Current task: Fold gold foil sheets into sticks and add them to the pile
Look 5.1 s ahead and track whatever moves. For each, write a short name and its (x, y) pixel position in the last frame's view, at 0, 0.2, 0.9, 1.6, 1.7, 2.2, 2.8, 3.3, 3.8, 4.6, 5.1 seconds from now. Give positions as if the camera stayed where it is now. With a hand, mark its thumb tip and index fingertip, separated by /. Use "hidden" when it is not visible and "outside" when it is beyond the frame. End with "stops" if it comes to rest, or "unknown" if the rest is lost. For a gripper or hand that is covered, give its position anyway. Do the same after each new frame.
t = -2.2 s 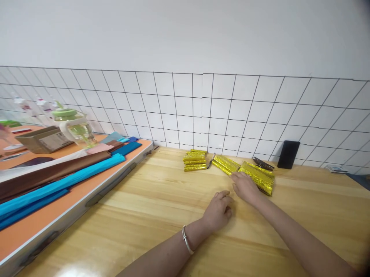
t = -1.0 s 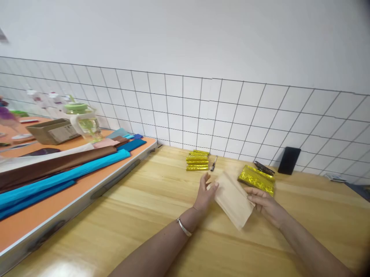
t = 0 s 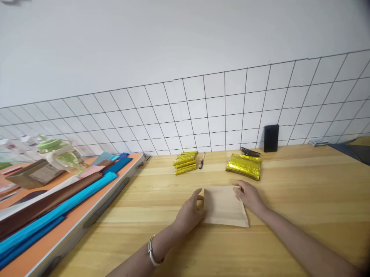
gold foil sheet with tan paper backing: (224, 205) (225, 207) (222, 214) (215, 202) (214, 202) (212, 201) (216, 200) (217, 203) (216, 201) (216, 196) (216, 197)
left hand: (204, 207)/(203, 188) (207, 204)/(215, 196) (221, 229)/(224, 201) (208, 215)/(211, 193) (207, 211)/(211, 193) (205, 206)/(210, 193) (206, 205)/(207, 206) (204, 202)/(203, 206) (203, 199)/(201, 200) (202, 192)/(197, 187) (202, 190)/(202, 184)
right hand: (236, 188)/(233, 185) (234, 190)/(231, 187) (226, 213)/(220, 193) (232, 200)/(223, 190) (233, 203)/(222, 199) (230, 208)/(223, 205) (230, 201)/(226, 189) (230, 195)/(231, 200) (231, 194)/(229, 196) (232, 192)/(233, 194) (232, 194)/(233, 196)

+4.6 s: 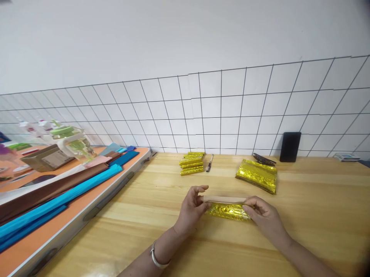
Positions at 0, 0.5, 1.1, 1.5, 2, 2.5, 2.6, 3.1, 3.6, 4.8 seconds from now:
left hand: (211, 202)/(205, 194) (211, 200)/(211, 192) (211, 200)/(214, 197) (206, 200)/(210, 199) (207, 202)/(210, 198) (206, 200)/(209, 203) (206, 200)/(209, 203) (209, 199)/(209, 206) (205, 195)/(208, 195) unknown
right hand: (245, 207)/(245, 209) (246, 209)/(246, 211) (246, 208)/(248, 211) (246, 207)/(247, 192) (248, 204)/(247, 205) (249, 203)/(247, 202) (249, 203)/(247, 202) (244, 204)/(244, 209) (243, 207)/(243, 210) (250, 203)/(245, 199)

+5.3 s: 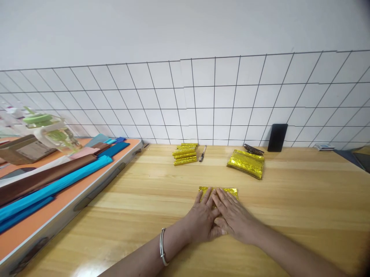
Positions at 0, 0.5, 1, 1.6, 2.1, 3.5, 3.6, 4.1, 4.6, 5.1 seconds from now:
right hand: (217, 221)/(213, 196) (216, 217)/(216, 193) (216, 215)/(215, 192) (216, 214)/(216, 192) (219, 224)/(212, 202) (242, 227)/(233, 207) (242, 226)/(233, 207) (245, 225)/(236, 208) stops

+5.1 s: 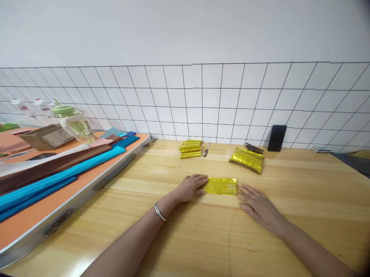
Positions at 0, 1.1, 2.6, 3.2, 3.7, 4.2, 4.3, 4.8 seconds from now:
gold foil sheet with tan paper backing: (220, 186) (211, 181) (215, 179) stops
left hand: (206, 192)/(211, 180) (203, 188)/(207, 176) (203, 194)/(217, 188) (204, 191)/(214, 189) (198, 189)/(204, 190) (212, 187)/(204, 187) (213, 188)/(204, 187) (206, 188)/(201, 179)

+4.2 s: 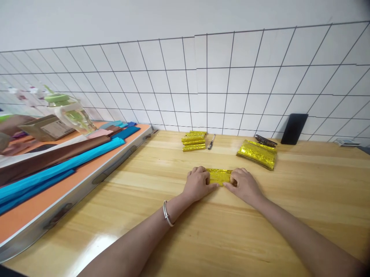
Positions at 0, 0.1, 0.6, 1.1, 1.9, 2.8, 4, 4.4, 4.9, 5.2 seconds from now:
left hand: (218, 185)/(209, 184) (218, 185)/(209, 184) (211, 184)/(206, 175) (207, 184)/(205, 166) (203, 183)/(206, 165) (206, 189)/(219, 186) (194, 183)/(203, 185) (193, 187)/(201, 185) (193, 188)/(199, 186) (203, 185)/(203, 185)
right hand: (226, 183)/(233, 185) (225, 184)/(233, 185) (229, 185)/(234, 174) (237, 185)/(239, 166) (241, 185)/(238, 163) (235, 190)/(222, 185) (254, 192)/(243, 187) (254, 193)/(244, 187) (253, 192)/(244, 187) (252, 191)/(244, 186)

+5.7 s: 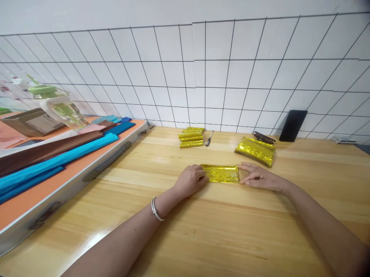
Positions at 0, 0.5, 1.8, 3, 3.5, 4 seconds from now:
left hand: (208, 178)/(203, 181) (212, 179)/(215, 175) (210, 184)/(213, 165) (207, 177)/(207, 171) (203, 186)/(207, 182) (199, 188)/(206, 187)
right hand: (248, 186)/(242, 183) (224, 192)/(219, 172) (235, 177)/(233, 161) (238, 179)/(234, 178) (242, 188)/(235, 189) (241, 192)/(234, 191)

